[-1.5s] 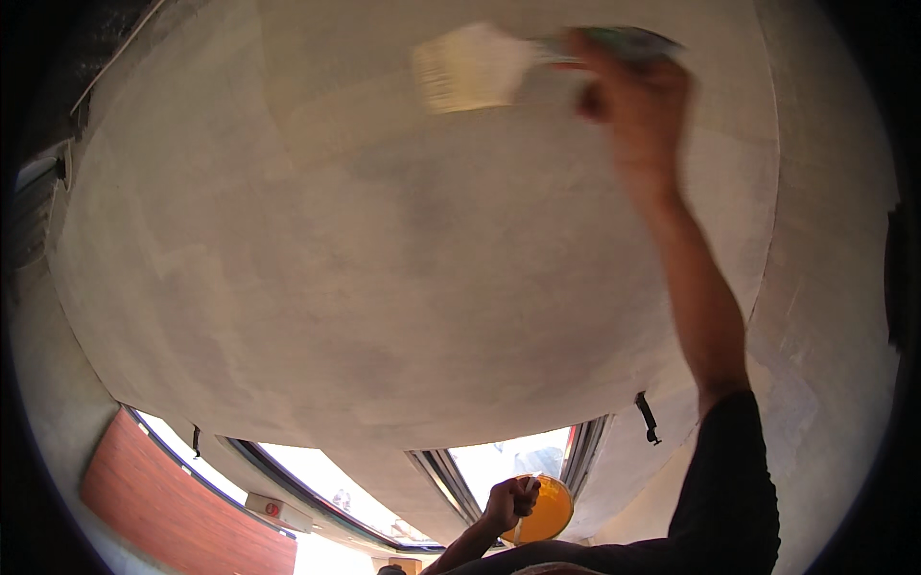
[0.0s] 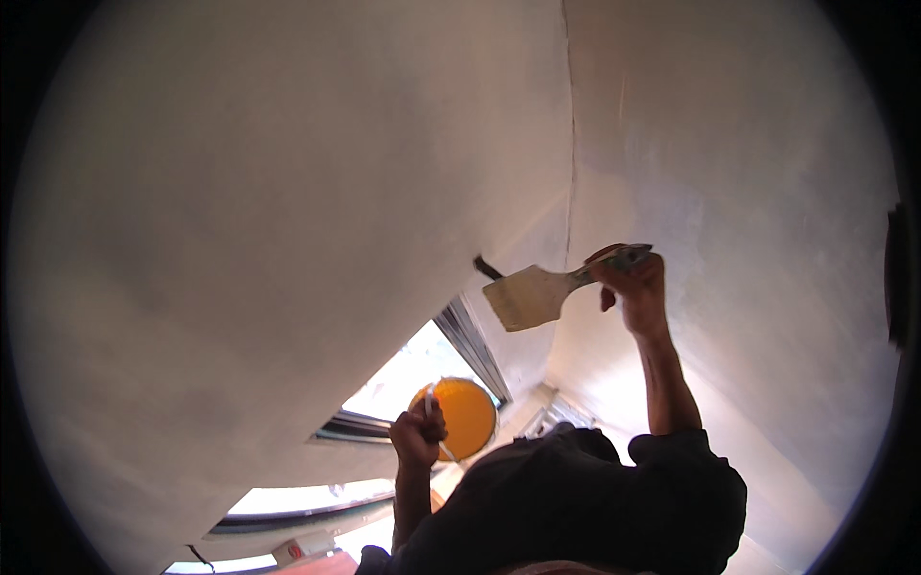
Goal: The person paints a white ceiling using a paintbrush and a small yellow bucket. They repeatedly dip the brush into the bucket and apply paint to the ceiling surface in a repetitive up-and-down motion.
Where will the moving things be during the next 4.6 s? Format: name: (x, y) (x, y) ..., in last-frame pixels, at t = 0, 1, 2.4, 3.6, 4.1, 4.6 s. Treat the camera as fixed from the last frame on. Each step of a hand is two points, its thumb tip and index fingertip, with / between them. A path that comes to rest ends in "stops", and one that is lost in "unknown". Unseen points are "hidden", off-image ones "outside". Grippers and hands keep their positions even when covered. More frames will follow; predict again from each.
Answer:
wide paintbrush: (564, 283) (469, 388) (471, 389) (468, 388) (466, 392) (456, 380)
left hand: (418, 413)/(436, 401) (417, 394)/(448, 386) (430, 390)/(440, 388) (423, 396)/(442, 387) (425, 400)/(443, 391) (421, 398)/(437, 394)
right hand: (597, 267)/(594, 267) (472, 395)/(480, 386) (471, 393)/(474, 387) (478, 399)/(471, 383) (473, 398)/(469, 386) (466, 390)/(465, 377)

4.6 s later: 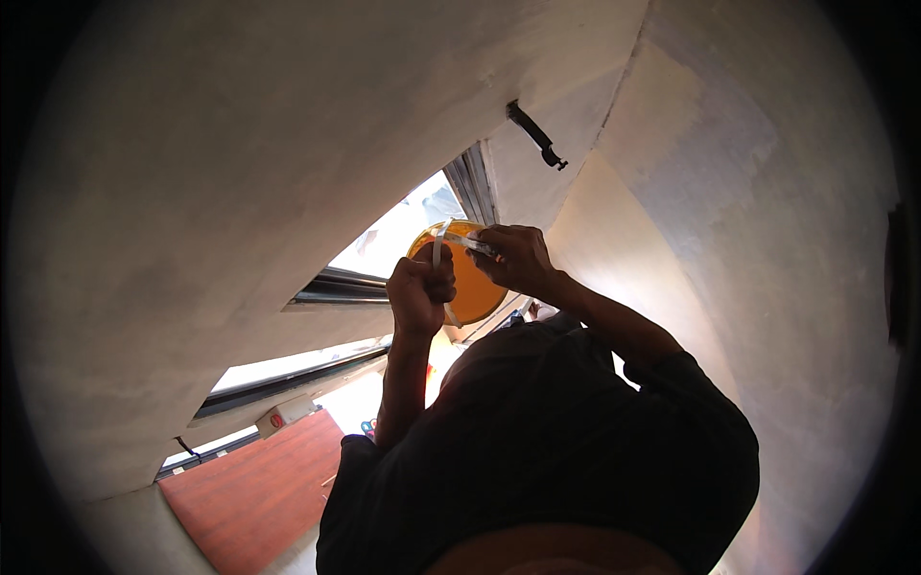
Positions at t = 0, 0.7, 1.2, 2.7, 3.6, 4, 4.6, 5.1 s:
wide paintbrush: (466, 241) (469, 241) outside hidden hidden hidden hidden hidden
small yellow bucket: (458, 273) (461, 274) (454, 276) (448, 291) (447, 291) (447, 293) (460, 289) (451, 291)
left hand: (424, 259)/(443, 256) (405, 245)/(443, 241) (397, 258)/(418, 255) (387, 273)/(403, 275) (395, 278)/(408, 275) (393, 278)/(405, 279) (405, 274)/(421, 271) (401, 277)/(416, 271)
right hand: (475, 255)/(476, 240) (480, 248)/(485, 229) outside unknown

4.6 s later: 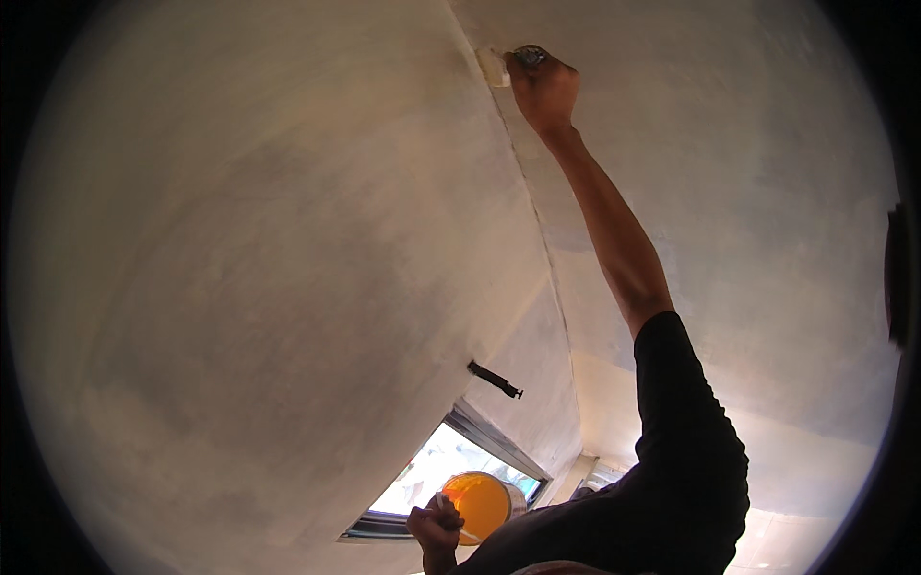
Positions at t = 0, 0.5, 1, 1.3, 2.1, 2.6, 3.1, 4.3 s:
wide paintbrush: (509, 62) (410, 103) (243, 395) (444, 432) (476, 482) (483, 483) (482, 485) (480, 501)
small yellow bucket: (476, 507) (471, 511) (468, 510) (463, 511) (451, 504) (454, 505) (458, 503) (454, 513)
left hand: (428, 506)/(441, 501) (427, 509)/(438, 502) (419, 507)/(433, 502) (417, 507)/(435, 493) (424, 503)/(442, 488) (432, 502)/(450, 489) (443, 498)/(449, 488) (438, 484)/(445, 491)
right hand: (512, 54)/(520, 62) (412, 105)/(419, 109) (260, 427)/(244, 403) (456, 425)/(453, 416) (478, 486)/(488, 479) (485, 488)/(487, 477) (488, 494)/(478, 481) (478, 493)/(481, 490)

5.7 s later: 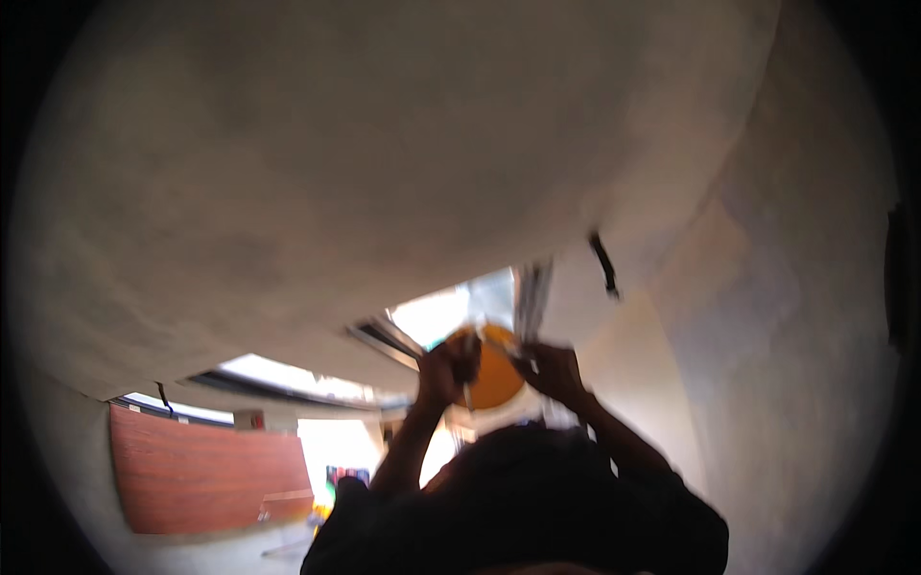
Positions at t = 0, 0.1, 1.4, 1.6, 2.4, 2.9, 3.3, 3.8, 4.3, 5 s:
wide paintbrush: (509, 349) (515, 347) outside (784, 1) outside hidden hidden outside (817, 137) (545, 338)
left hand: (453, 329)/(469, 323) (468, 357)/(473, 356) (440, 350)/(455, 346) (448, 348)/(463, 343) (443, 354)/(458, 349) (459, 351)/(481, 345) (459, 353)/(474, 346) (451, 351)/(464, 346) (451, 351)/(470, 343) (459, 336)/(497, 335)
right hand: (508, 333)/(511, 316) (538, 368)/(538, 358) unknown

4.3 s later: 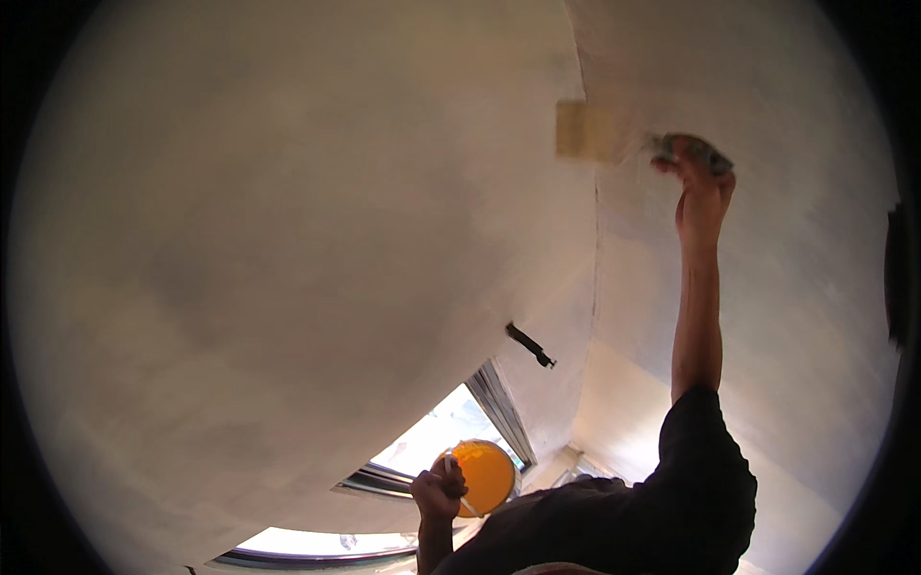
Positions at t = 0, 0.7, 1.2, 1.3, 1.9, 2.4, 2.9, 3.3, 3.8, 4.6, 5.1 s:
wide paintbrush: (642, 144) (506, 432) (505, 438) (507, 441) (506, 445) (507, 433) (498, 459) (502, 435) (498, 452) (492, 441) (490, 467)
small yellow bucket: (476, 477) (477, 466) (493, 458) (495, 458) (495, 460) (491, 457) (488, 459) (486, 459) stops
left hand: (439, 474)/(453, 461) (435, 459)/(468, 446) (460, 456)/(485, 442) (463, 456)/(488, 442) (465, 455)/(486, 442) (455, 455)/(483, 439) unknown
right hand: (682, 149)/(674, 143) (513, 430)/(515, 424) (506, 443)/(512, 438) (508, 446)/(515, 439) (509, 450)/(517, 444) (514, 443)/(512, 427) (502, 460)/(504, 454) (513, 448)/(509, 432) (502, 458)/(502, 445) (500, 459)/(502, 451) (496, 463)/(497, 454)

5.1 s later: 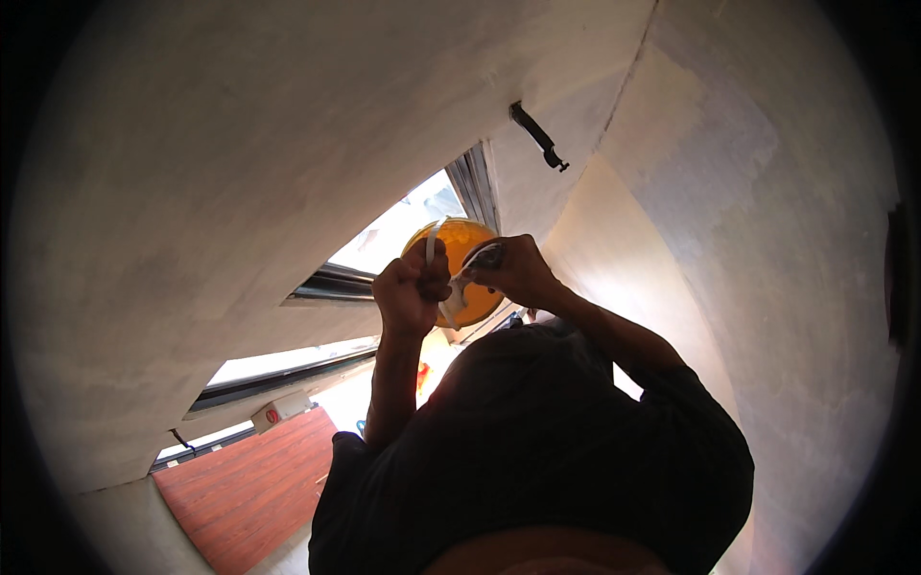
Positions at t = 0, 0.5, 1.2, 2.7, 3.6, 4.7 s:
wide paintbrush: (463, 279) (540, 209) hidden hidden hidden hidden
small yellow bucket: (455, 273) (456, 276) (449, 286) (448, 290) (457, 288) (459, 290)
left hand: (417, 258)/(443, 242) (389, 258)/(422, 248) (393, 276)/(412, 264) (396, 278)/(412, 271) (399, 275)/(417, 267) (402, 279)/(422, 269)
right hand: (472, 276)/(473, 264) (562, 209)/(560, 202) unknown

